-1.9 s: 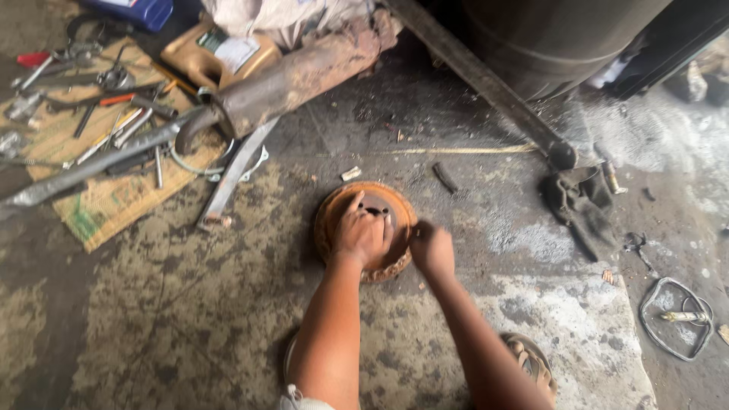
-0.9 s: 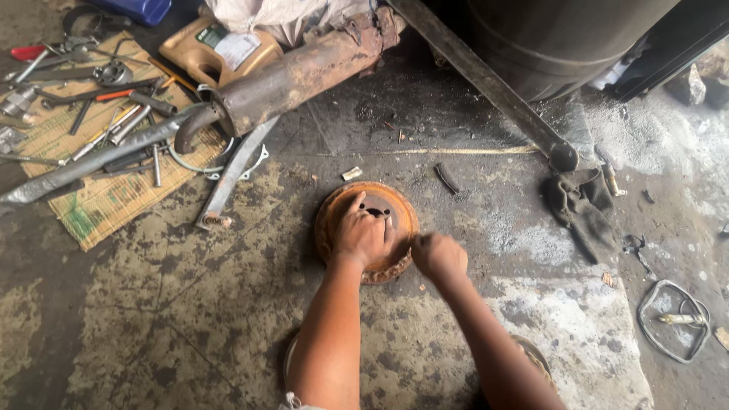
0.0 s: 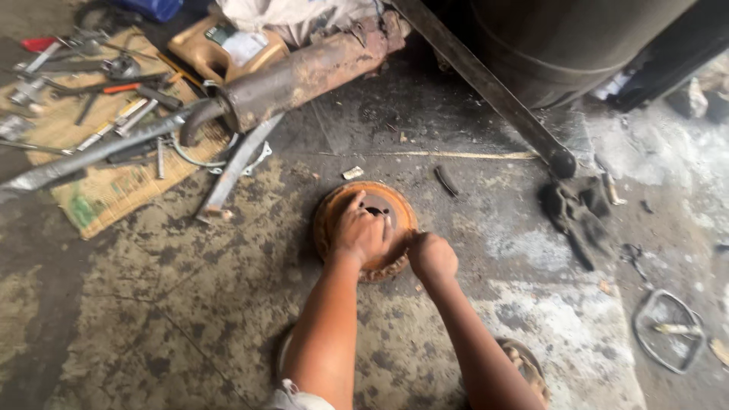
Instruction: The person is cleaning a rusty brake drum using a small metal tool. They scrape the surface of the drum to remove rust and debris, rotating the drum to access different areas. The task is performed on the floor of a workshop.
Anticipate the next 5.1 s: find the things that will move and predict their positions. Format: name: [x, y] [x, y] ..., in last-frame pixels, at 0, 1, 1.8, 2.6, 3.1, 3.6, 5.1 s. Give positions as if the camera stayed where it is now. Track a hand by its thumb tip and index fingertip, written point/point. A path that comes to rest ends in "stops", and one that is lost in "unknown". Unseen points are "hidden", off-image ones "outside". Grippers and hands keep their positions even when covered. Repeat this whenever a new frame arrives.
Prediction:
rusty brake drum: [366, 230] [363, 237] [368, 231] [361, 251] [368, 239] stops
small green-handled screwdriver: hidden hidden hidden hidden [424, 231] [410, 228] hidden
left hand: [386, 224]/[374, 238] [387, 225]/[379, 233] [393, 224]/[386, 229] [402, 233]/[382, 251] [391, 217]/[379, 247] [388, 223]/[380, 226] [389, 221]/[382, 221]
right hand: [413, 240]/[417, 252] [410, 243]/[416, 256] [413, 237]/[425, 249] [449, 204]/[447, 222] [426, 227]/[429, 233] [410, 221]/[416, 229] [414, 251]/[418, 259]

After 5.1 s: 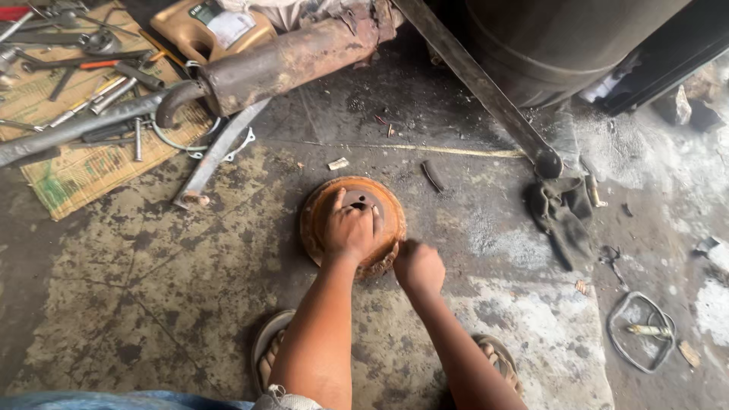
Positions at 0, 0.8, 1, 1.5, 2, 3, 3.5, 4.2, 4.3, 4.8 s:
small green-handled screwdriver: hidden hidden hidden [399, 225] [389, 198] [395, 220] hidden hidden hidden [396, 219]
right hand: [397, 241]/[400, 248] [396, 229]/[400, 237] [394, 229]/[400, 238] [395, 221]/[403, 227] [394, 205]/[403, 213] [393, 216]/[398, 222] stops

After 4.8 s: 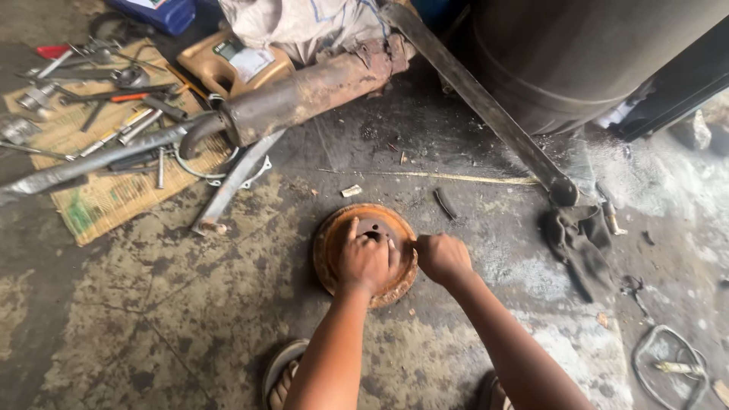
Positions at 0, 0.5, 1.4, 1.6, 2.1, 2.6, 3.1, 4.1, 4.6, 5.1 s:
small green-handled screwdriver: [415, 243] [418, 241] [425, 237] [433, 245] [420, 249] [421, 235] [412, 236] [417, 241] [415, 243] [409, 259]
right hand: [411, 235]/[418, 242] [406, 233]/[417, 243] [427, 243]/[423, 236] [424, 240]/[426, 236] [413, 247]/[411, 235] [413, 238]/[415, 234] [415, 234]/[420, 235] [420, 245]/[421, 244] [419, 252]/[421, 252] [413, 255]/[416, 250]

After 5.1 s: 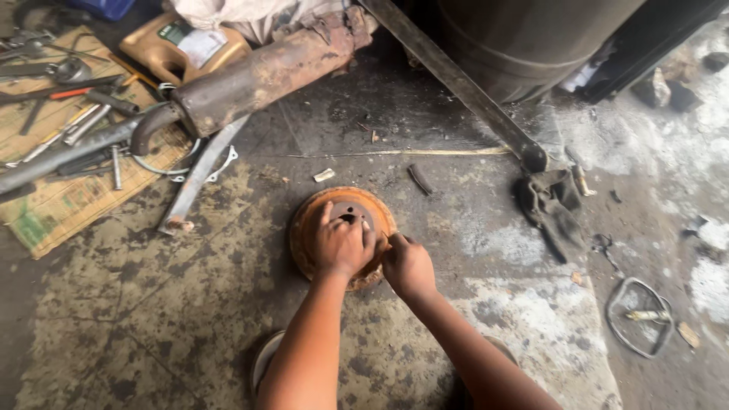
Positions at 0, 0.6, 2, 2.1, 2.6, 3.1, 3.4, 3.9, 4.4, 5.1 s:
right hand: [389, 242]/[391, 237] [389, 241]/[390, 237] [386, 240]/[391, 240] [388, 239]/[390, 237] [388, 236]/[390, 236] [390, 254]/[391, 249] [387, 257]/[388, 254] [384, 254]/[387, 259] [389, 255]/[388, 252] [389, 240]/[388, 231]

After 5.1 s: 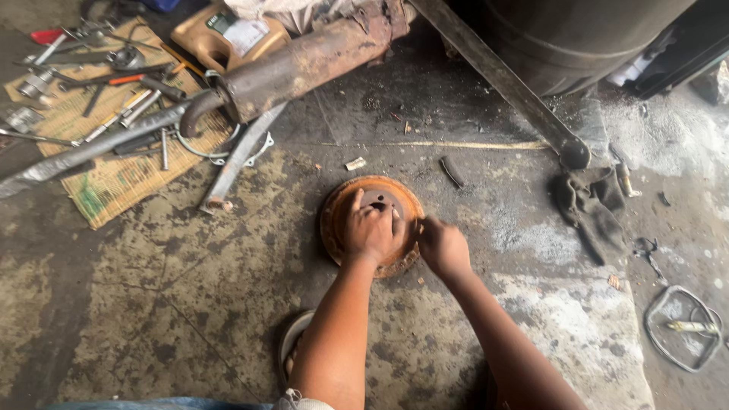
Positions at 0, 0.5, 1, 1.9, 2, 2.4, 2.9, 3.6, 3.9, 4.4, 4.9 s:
rusty brake drum: [372, 225] [373, 225] [372, 222] [379, 227] [378, 226] [378, 224] [374, 225] [368, 249] [366, 250] [368, 228] [374, 223]
small green-handled screwdriver: hidden hidden [418, 221] [424, 224] [435, 213] [489, 220] [477, 266] hidden hidden hidden hidden
left hand: [396, 214]/[390, 209] [397, 214]/[391, 207] [398, 212]/[391, 205] [400, 213]/[395, 208] [398, 212]/[395, 209] [399, 213]/[393, 204] [396, 214]/[391, 206] [384, 241]/[382, 233] [336, 240]/[329, 238] [293, 199]/[305, 219] [288, 189]/[320, 208]
right hand: [422, 231]/[421, 221] [419, 232]/[422, 226] [419, 235]/[423, 233] [429, 227]/[428, 221] [440, 220]/[435, 214] [486, 220]/[488, 214] [476, 243]/[482, 243] [442, 232]/[447, 237] [407, 217]/[415, 215] [426, 202]/[429, 203] [437, 192]/[424, 201]

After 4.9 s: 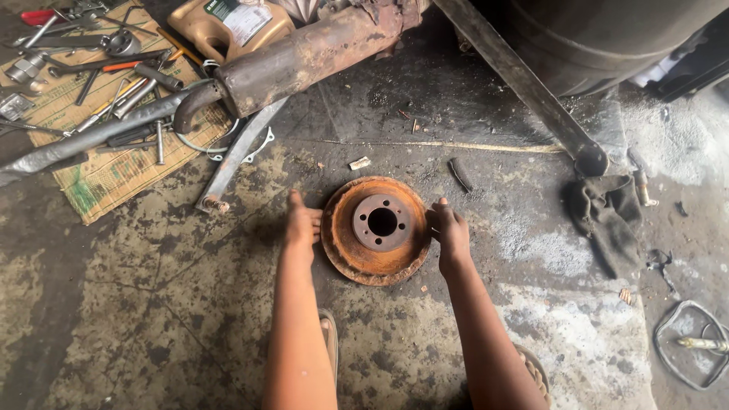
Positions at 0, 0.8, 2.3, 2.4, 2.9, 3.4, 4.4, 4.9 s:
rusty brake drum: [377, 230] [378, 221] [410, 201] [412, 204] [405, 215] [403, 210] [402, 198] [394, 234]
left hand: [289, 191]/[322, 210] [335, 153]/[333, 172] [354, 128]/[366, 164] [360, 134]/[365, 167] [361, 158]/[361, 169] [352, 156]/[352, 169] [373, 178]/[371, 173] [414, 253]/[400, 222]
right hand: [445, 201]/[431, 208] [432, 179]/[426, 208] [500, 154]/[463, 183] [492, 153]/[466, 191] [470, 173]/[454, 202] [475, 187]/[451, 195] [522, 216]/[524, 223] [479, 312]/[481, 305]

